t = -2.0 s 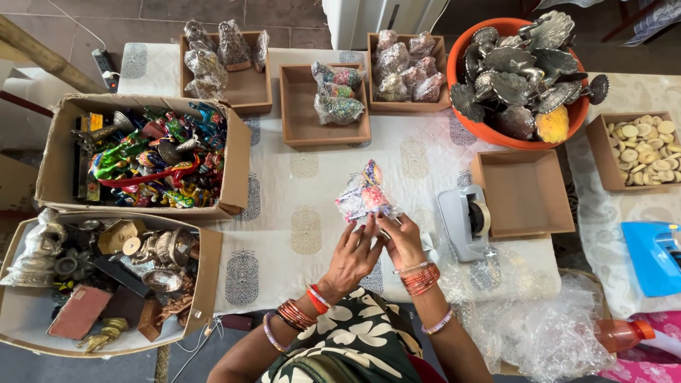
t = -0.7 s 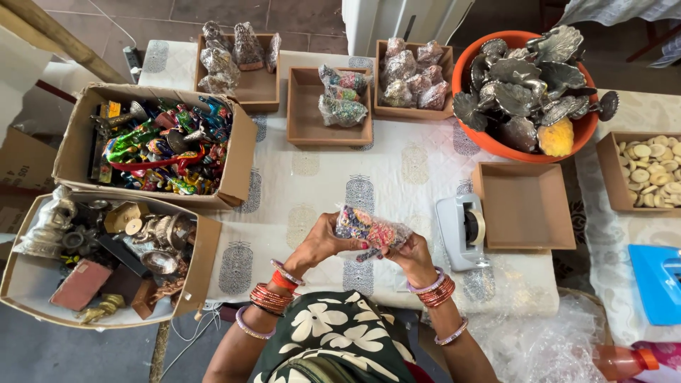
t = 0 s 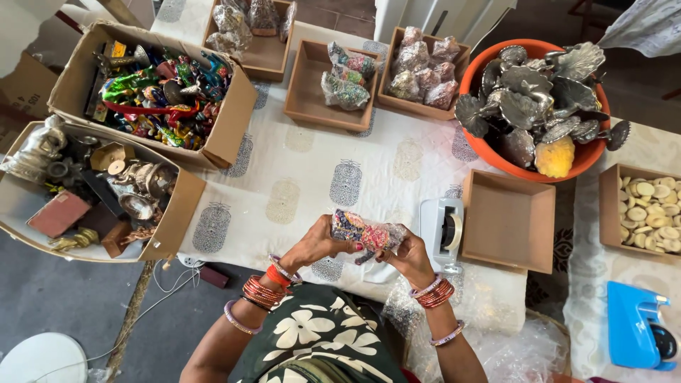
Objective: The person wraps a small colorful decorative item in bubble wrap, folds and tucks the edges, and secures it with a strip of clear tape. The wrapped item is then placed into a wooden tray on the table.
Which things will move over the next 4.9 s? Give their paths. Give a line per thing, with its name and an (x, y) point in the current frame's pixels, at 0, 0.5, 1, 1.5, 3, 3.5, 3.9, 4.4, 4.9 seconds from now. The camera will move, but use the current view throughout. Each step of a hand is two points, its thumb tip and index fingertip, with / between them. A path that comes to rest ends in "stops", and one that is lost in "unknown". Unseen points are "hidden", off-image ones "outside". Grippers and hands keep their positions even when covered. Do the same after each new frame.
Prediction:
colorful figurine in bubble wrap: (366, 234) (337, 221) (317, 217) (327, 203) (343, 149) (346, 131) (347, 137) (347, 161) (343, 181)
left hand: (358, 249)/(355, 240) (322, 239)/(336, 206) (305, 228)/(316, 202) (317, 216)/(319, 180) (332, 160)/(319, 132) (328, 130)/(333, 122) (331, 134)/(330, 122) (327, 127)/(337, 113) (342, 147)/(346, 151)
right hand: (379, 254)/(382, 232) (346, 243)/(355, 222) (327, 239)/(337, 222) (332, 222)/(339, 202) (351, 163)/(352, 151) (355, 145)/(357, 135) (361, 150)/(358, 137) (362, 167)/(355, 144) (363, 194)/(356, 171)

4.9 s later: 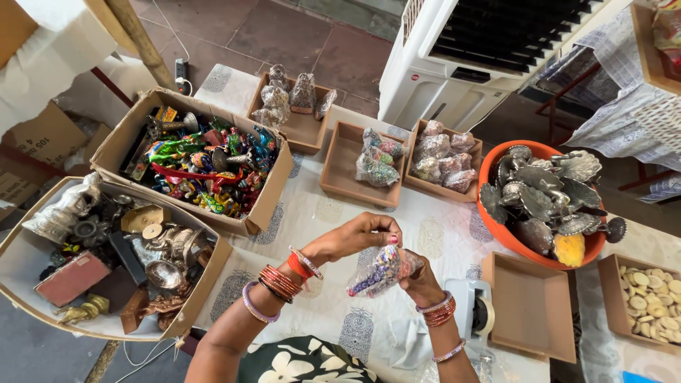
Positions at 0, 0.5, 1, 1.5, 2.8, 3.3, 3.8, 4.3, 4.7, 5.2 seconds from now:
colorful figurine in bubble wrap: (385, 271) (390, 279) (384, 275) (393, 282) (390, 294) (400, 286) (396, 305) (399, 312) (408, 315) (401, 312)
strip of clear tape: hidden hidden hidden hidden hidden hidden hidden hidden (497, 360) (495, 374)
left hand: (395, 241)/(396, 245) (390, 255)/(389, 239) (373, 264)/(368, 250) (382, 275)/(379, 243) (388, 286)/(390, 252) (389, 281)/(395, 266) (383, 283)/(383, 269) (390, 296)/(392, 281) (395, 302)/(399, 287) (389, 301)/(392, 287)
right hand: (403, 284)/(391, 256) (400, 302)/(399, 268) (377, 291)/(398, 276) (364, 318)/(402, 301) (400, 287)/(400, 269) (388, 295)/(394, 270) (441, 374)/(437, 357) (501, 373)/(505, 357) (502, 371)/(502, 364) (505, 377)/(505, 376)

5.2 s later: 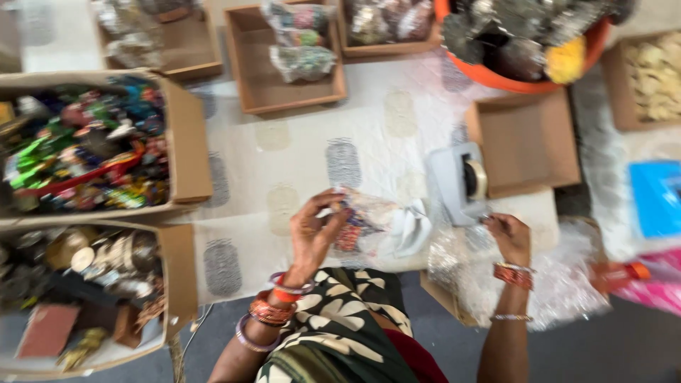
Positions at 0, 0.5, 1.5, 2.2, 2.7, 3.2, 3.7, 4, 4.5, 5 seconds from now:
colorful figurine in bubble wrap: (360, 222) (347, 219) (357, 226) (361, 245) (362, 246) (363, 242) (358, 231) (350, 216) (356, 233) (358, 227)
strip of clear tape: (483, 216) (477, 217) (484, 229) (358, 219) (358, 216) (361, 213) hidden hidden hidden hidden
left hand: (343, 216)/(341, 200) (328, 213)/(324, 197) (337, 213)/(333, 195) (361, 231)/(362, 209) (361, 228)/(361, 207) (359, 229)/(361, 208) (355, 229)/(354, 208) (351, 225)/(349, 207) (346, 227)/(345, 210) (349, 222)/(330, 192)
right hand: (492, 216)/(493, 214) (483, 226)/(481, 224) (488, 232)/(489, 228) (372, 227)/(362, 216) (362, 230)/(359, 214) (366, 223)/(369, 202) (362, 215)/(363, 187) (356, 208)/(365, 175) (350, 202)/(392, 145) (371, 199)/(393, 144)

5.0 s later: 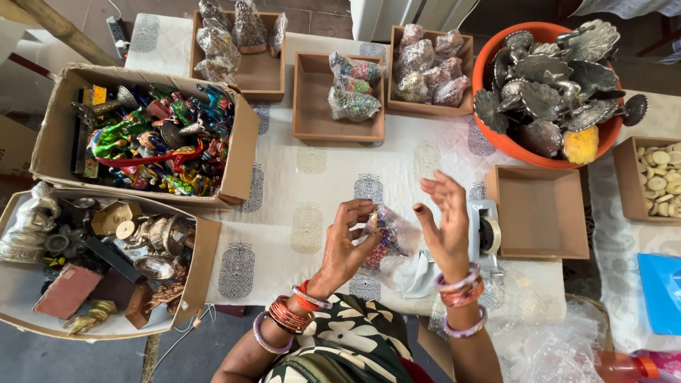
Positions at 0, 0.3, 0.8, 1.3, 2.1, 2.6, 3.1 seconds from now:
colorful figurine in bubble wrap: (388, 239) (376, 213) (344, 203) (347, 172) (337, 95) (341, 105) (340, 106)
left hand: (381, 233)/(370, 204) (363, 212)/(347, 184) (342, 207)/(319, 189) (293, 212)/(276, 202) (292, 206)/(278, 195) stops
right hand: (407, 214)/(432, 173) (350, 259)/(365, 233) (355, 226)/(356, 206) (367, 175)/(364, 163) (346, 108)/(344, 90) (351, 115)/(344, 98) (352, 119)/(349, 98)

